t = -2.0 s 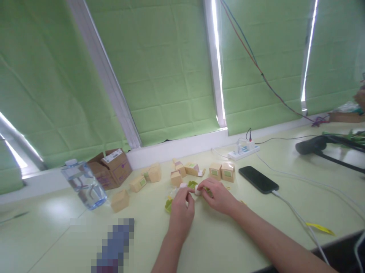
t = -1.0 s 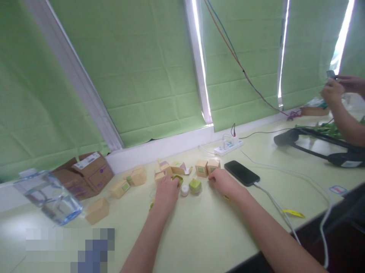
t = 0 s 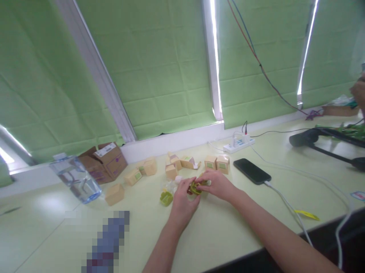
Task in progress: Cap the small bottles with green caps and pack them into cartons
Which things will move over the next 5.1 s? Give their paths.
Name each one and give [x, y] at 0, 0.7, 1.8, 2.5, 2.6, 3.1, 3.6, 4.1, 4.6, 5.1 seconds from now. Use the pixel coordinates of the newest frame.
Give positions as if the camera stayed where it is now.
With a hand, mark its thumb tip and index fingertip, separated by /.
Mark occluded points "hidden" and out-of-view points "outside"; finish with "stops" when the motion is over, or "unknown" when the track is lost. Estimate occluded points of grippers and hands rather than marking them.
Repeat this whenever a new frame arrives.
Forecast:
left hand: [198, 195]/[197, 179] [202, 197]/[195, 176] [196, 189]/[191, 179] [190, 183]/[191, 183] [191, 184]/[191, 183] [193, 184]/[193, 183] [191, 182]/[192, 183] [191, 181]/[190, 187] [190, 182]/[190, 185] [192, 183]/[193, 184]
right hand: [198, 188]/[195, 185] [198, 190]/[197, 191] [198, 184]/[195, 184] [196, 185]/[194, 182] [197, 185]/[195, 184] [194, 185]/[193, 185] [199, 176]/[198, 179] [201, 180]/[205, 186] [201, 181]/[204, 186] [195, 184]/[193, 181]

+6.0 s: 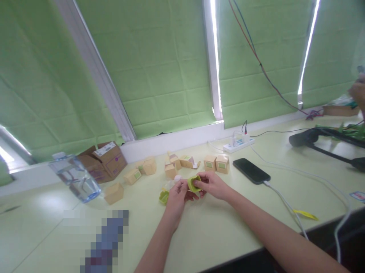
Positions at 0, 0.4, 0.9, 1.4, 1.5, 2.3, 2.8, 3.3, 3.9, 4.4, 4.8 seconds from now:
green cap: [194, 184] [194, 184] [179, 179] [188, 182] [188, 182] [186, 182] [187, 183] [188, 181] [187, 183] stops
small white bottle: hidden hidden [191, 184] [195, 180] [194, 176] [193, 179] [193, 181] [194, 181] [194, 183] stops
left hand: [189, 182]/[193, 184] [193, 188]/[195, 177] [178, 179]/[178, 174] [186, 183]/[185, 173] [186, 182]/[185, 174] [189, 184]/[186, 174] [190, 185]/[187, 176] [193, 185]/[188, 175] [192, 186]/[190, 177] [187, 183]/[190, 178] [186, 181]/[190, 176]
right hand: [192, 184]/[192, 187] [192, 184]/[192, 188] [194, 181]/[192, 176] [193, 184]/[191, 178] [194, 179]/[193, 173] [194, 180]/[193, 175] [193, 184]/[192, 180] [191, 187]/[191, 177] [192, 187]/[189, 180] stops

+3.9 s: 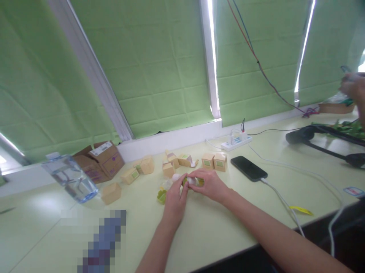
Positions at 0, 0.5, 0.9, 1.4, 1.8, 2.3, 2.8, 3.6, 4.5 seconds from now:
green cap: [185, 181] [185, 182] [186, 183] [187, 183] [170, 180] [168, 178] [180, 180] [186, 183] [189, 181]
small white bottle: [192, 181] [190, 184] [190, 183] [190, 180] [175, 176] [172, 174] [186, 178] [190, 181] hidden
left hand: [190, 184]/[188, 175] [185, 182]/[188, 177] [184, 180]/[188, 175] [194, 187]/[189, 175] [180, 180]/[171, 172] [177, 178]/[168, 170] [188, 183]/[181, 174] [193, 189]/[187, 176] [188, 184]/[187, 177]
right hand: [190, 186]/[186, 179] [189, 188]/[184, 181] [188, 187]/[184, 180] [191, 180]/[187, 178] [190, 185]/[185, 180] [177, 190]/[179, 184] [193, 188]/[189, 171] [196, 189]/[190, 174] [193, 190]/[189, 174]

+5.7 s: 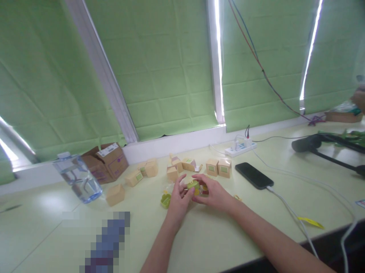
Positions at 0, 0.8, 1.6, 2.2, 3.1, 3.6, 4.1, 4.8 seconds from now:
green cap: [165, 200] [165, 200] [165, 200] [178, 200] [189, 194] [191, 191] [193, 192] [194, 195]
small gold clip: [237, 197] [237, 197] hidden hidden [194, 191] hidden hidden hidden
left hand: [194, 188]/[187, 176] [185, 187]/[187, 184] [179, 188]/[180, 187] [186, 209]/[182, 198] [195, 203]/[193, 188] [193, 198]/[191, 184] [194, 200]/[195, 186] [197, 203]/[196, 188]

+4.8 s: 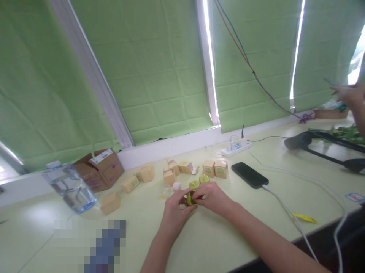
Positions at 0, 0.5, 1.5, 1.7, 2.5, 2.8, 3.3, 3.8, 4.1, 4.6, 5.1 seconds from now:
green cap: [190, 199] [191, 199] [189, 193] [190, 197] [195, 191] [196, 190] [193, 197] [193, 204] [193, 204] [196, 204] [193, 203]
small pale pink bottle: [176, 186] [176, 186] [176, 186] [176, 186] [176, 186] [176, 186] [176, 186] [183, 185] [188, 185] [195, 185] [195, 191]
left hand: [194, 207]/[194, 191] [195, 208]/[194, 191] [192, 201]/[190, 186] [182, 189]/[190, 189] [191, 191]/[192, 199] [190, 192]/[189, 199] [174, 188]/[177, 187] [180, 186]/[180, 185] [179, 186]/[181, 184] [194, 191]/[196, 182] [197, 211]/[193, 200]
right hand: [194, 200]/[192, 206] [192, 202]/[190, 208] [191, 191]/[193, 197] [191, 192]/[192, 195] [195, 184]/[196, 194] [195, 184]/[194, 194] [194, 191]/[197, 200] [195, 197]/[200, 207] [197, 199]/[198, 205] [193, 185]/[190, 186] [193, 192]/[194, 190]

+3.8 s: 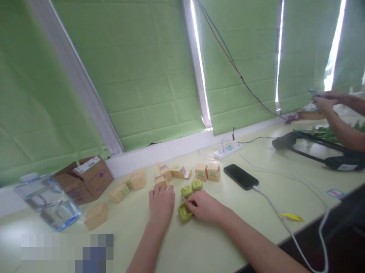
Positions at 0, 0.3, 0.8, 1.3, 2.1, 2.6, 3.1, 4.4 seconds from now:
green cap: [185, 212] [186, 212] [188, 211] [186, 211] [177, 201] [179, 201] [179, 206] [178, 201]
small pale pink bottle: [174, 193] [179, 193] [186, 192] [187, 198] [184, 199] stops
left hand: [172, 193]/[173, 192] [172, 193]/[174, 190] [186, 198]/[188, 189] [190, 219]/[185, 207] [178, 209]/[177, 194] [180, 209]/[180, 193] [181, 211]/[181, 196] [175, 199]/[181, 194]
right hand: [188, 204]/[192, 214] [189, 206]/[190, 212] [185, 192]/[182, 193] [185, 199]/[186, 197] [184, 199]/[183, 196] [184, 197]/[183, 197] [183, 205]/[182, 205] [181, 204]/[179, 198]

